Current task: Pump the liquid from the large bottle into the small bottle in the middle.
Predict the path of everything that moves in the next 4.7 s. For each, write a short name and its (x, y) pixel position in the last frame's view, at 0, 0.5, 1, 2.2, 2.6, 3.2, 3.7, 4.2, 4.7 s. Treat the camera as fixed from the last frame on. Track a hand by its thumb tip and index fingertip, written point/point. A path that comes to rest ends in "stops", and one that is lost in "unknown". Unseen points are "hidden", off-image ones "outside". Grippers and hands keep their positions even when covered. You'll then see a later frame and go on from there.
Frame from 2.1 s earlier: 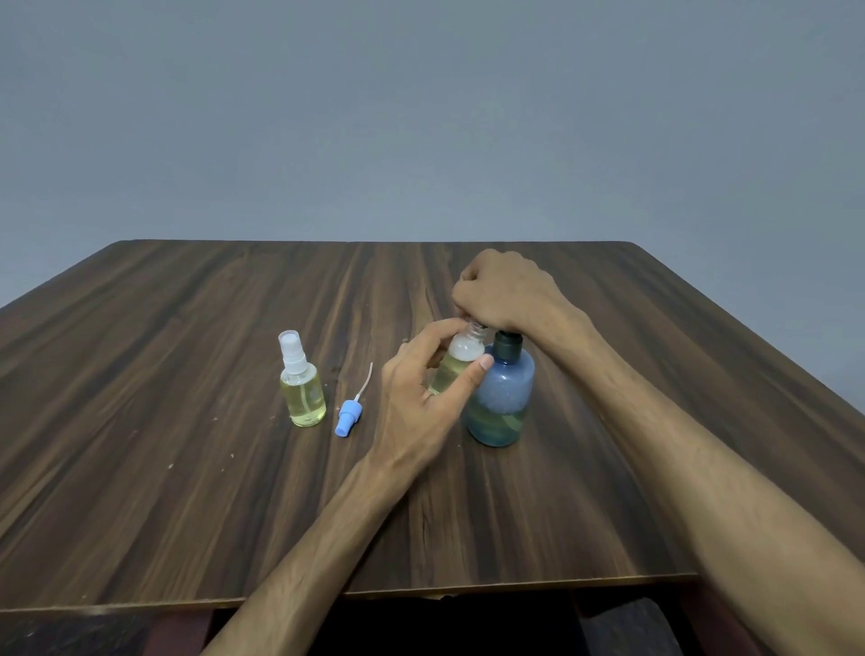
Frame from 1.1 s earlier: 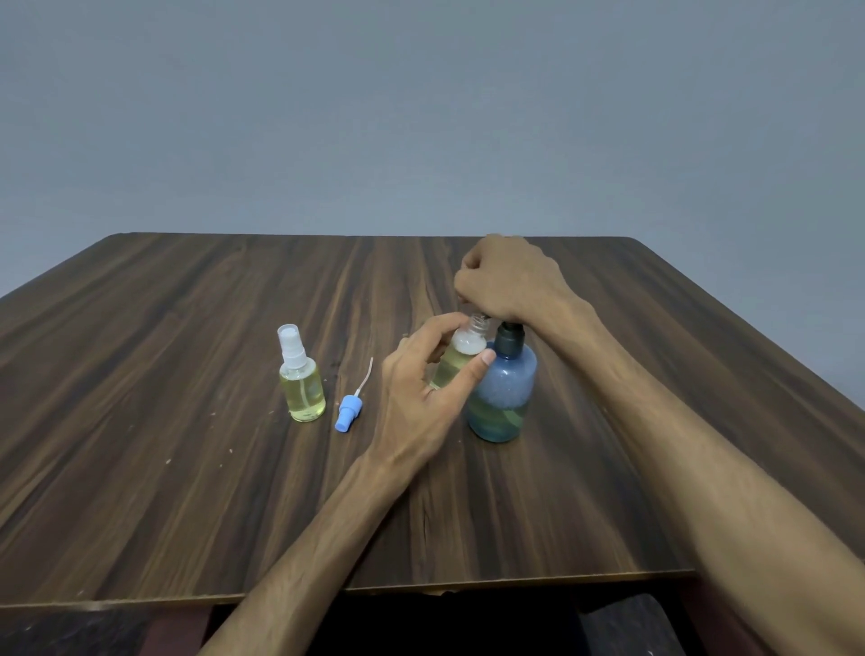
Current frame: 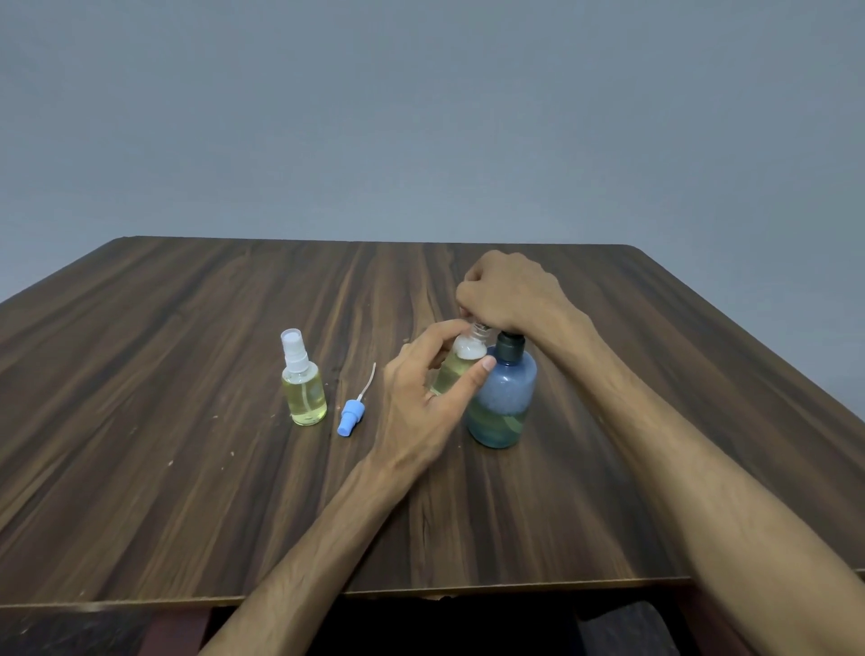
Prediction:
right hand: (466, 300)/(464, 317) (467, 292)/(466, 310) (470, 283)/(473, 301) (471, 289)/(476, 304) (466, 301)/(470, 317) (465, 298)/(467, 317) (466, 300)/(464, 321) (475, 283)/(477, 300) (471, 287)/(470, 306)

